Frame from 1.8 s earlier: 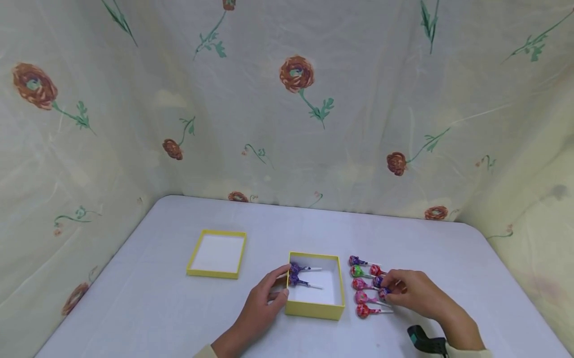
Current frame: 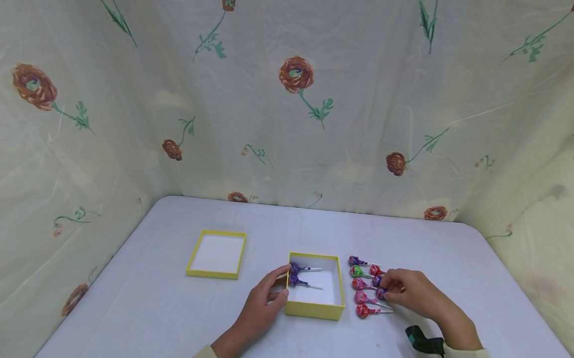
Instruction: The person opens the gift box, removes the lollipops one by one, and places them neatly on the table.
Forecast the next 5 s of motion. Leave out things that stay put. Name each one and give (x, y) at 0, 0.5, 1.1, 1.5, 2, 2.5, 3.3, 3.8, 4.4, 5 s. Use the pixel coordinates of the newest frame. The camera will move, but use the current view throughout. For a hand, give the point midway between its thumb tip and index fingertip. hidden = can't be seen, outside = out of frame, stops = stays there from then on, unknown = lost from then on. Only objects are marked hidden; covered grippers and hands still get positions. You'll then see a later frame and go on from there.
right hand: (382, 285) (382, 283) (379, 281) (372, 271) (353, 258) (337, 254) (317, 260) (306, 267) (303, 270) (303, 273)

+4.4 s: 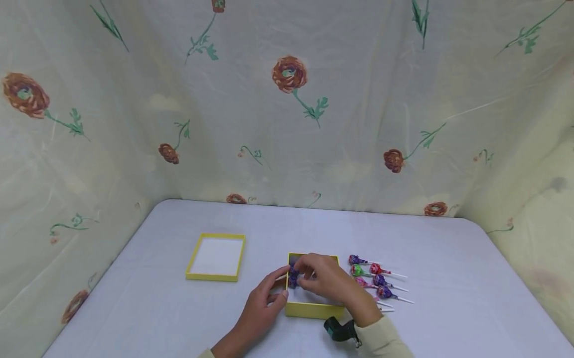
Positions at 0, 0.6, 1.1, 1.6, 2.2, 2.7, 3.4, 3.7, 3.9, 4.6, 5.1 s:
purple lollipop: (294, 281) (296, 281) (296, 281) (297, 287) (297, 288) (297, 287) (297, 283) (298, 278) (300, 275) (310, 271) (331, 282)
right hand: (302, 270) (302, 274) (302, 276) (301, 280) (301, 281) (301, 280) (301, 277) (301, 272) (302, 270) (312, 265) (331, 275)

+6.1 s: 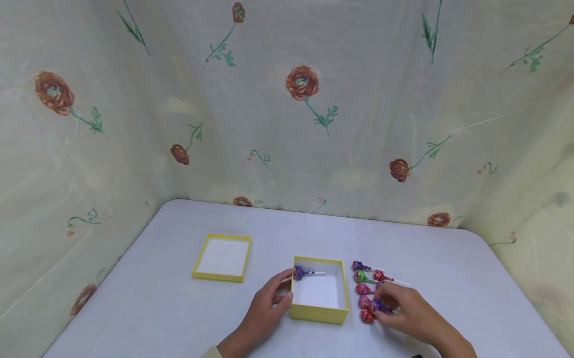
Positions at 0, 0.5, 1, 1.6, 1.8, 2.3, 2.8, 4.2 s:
purple lollipop: (378, 306) (385, 311) (391, 311) stops
right hand: (374, 299) (378, 304) (385, 305) (388, 307) (388, 306) (388, 306) (388, 305) (390, 300)

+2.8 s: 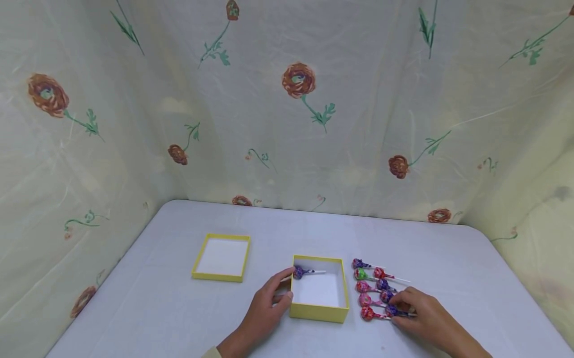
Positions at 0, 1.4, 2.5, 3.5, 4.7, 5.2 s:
right hand: (388, 303) (390, 298) (355, 267) (316, 258) (305, 265) (306, 268)

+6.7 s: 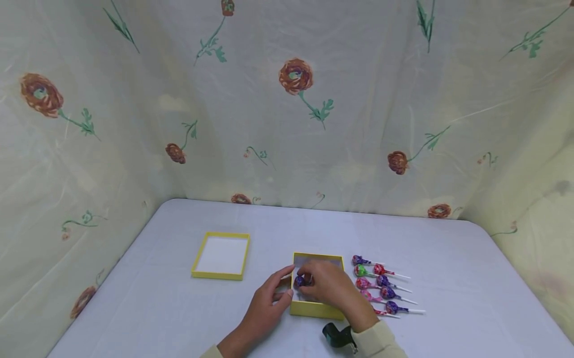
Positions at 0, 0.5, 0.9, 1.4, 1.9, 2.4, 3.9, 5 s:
purple lollipop: (301, 281) (301, 281) (302, 280) (300, 278) (300, 273) (301, 271) (323, 274) (376, 299)
right hand: (304, 276) (305, 277) (304, 277) (303, 273) (303, 268) (302, 266) (321, 268) (371, 290)

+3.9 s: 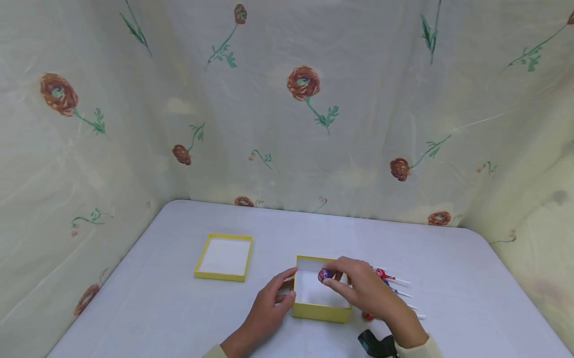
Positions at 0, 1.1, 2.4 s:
purple lollipop: (326, 275) (378, 302) (397, 323)
right hand: (325, 270) (373, 293) (392, 315)

